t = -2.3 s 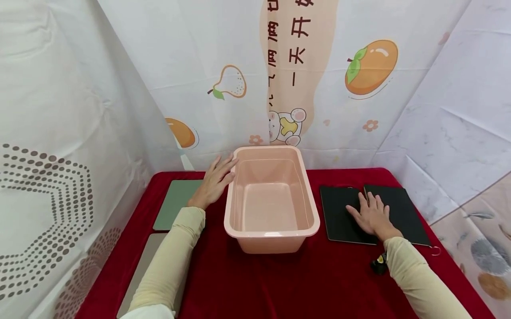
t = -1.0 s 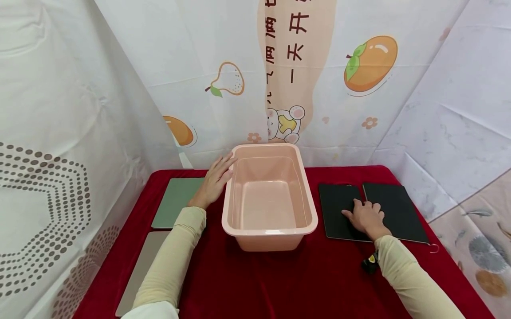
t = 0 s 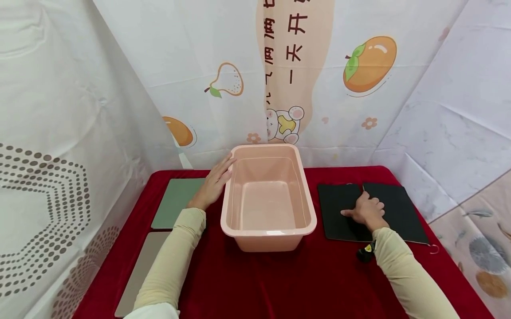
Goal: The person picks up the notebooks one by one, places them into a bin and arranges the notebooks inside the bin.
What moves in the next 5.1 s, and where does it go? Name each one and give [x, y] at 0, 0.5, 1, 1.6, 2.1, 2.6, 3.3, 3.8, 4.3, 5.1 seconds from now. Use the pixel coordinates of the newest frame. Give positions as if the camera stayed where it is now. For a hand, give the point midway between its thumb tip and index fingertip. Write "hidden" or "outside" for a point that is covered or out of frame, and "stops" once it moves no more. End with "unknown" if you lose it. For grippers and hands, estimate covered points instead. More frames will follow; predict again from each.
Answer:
black notebook: [344, 211] [343, 210] [343, 210] [342, 208] [342, 207] [343, 204] [348, 191] [351, 183] [353, 176] [353, 162]
right hand: [356, 207] [356, 203] [354, 201] [355, 198] [357, 193] [358, 188] [364, 175] [367, 167] [370, 160] [369, 143]

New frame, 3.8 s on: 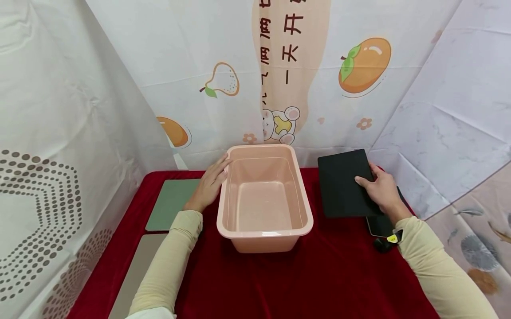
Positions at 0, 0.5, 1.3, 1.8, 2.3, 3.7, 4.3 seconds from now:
black notebook: [347, 183] [349, 177] [349, 162] [343, 155] [337, 148] [311, 148] [302, 149]
right hand: [363, 168] [365, 160] [365, 143] [359, 137] [352, 129] [325, 131] [317, 132]

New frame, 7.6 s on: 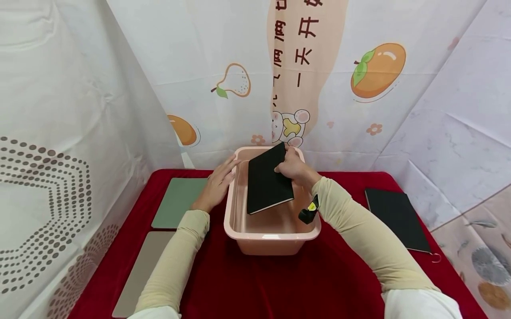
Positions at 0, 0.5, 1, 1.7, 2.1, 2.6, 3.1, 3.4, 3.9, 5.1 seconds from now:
black notebook: [268, 180] [265, 183] [263, 184] [260, 192] [262, 193] [263, 195] [262, 197] [263, 198] [267, 200] [272, 210]
right hand: [279, 158] [274, 163] [271, 166] [268, 169] [271, 169] [270, 170] [273, 172] [273, 173] [272, 177] [264, 176]

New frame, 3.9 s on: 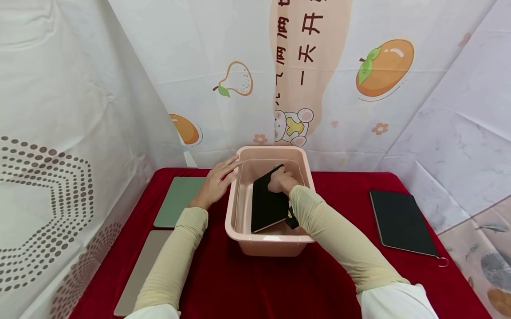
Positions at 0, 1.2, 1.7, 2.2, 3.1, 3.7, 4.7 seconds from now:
black notebook: [269, 200] [274, 210] stops
right hand: [274, 177] [266, 176] [250, 168] [266, 165] [264, 145] [273, 143] [300, 147]

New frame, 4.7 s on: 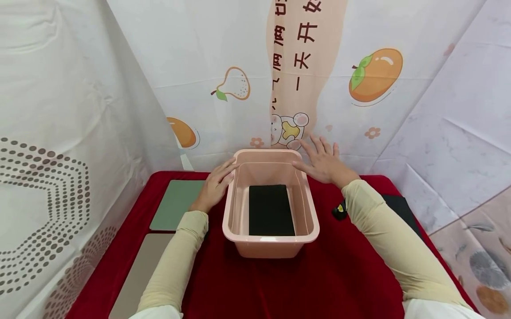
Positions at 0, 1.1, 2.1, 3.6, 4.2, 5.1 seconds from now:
black notebook: [402, 210] [402, 210] [402, 210] [402, 210] [402, 210] [392, 215]
right hand: [296, 150] [321, 160] [340, 181] [387, 219] [399, 221] [401, 226]

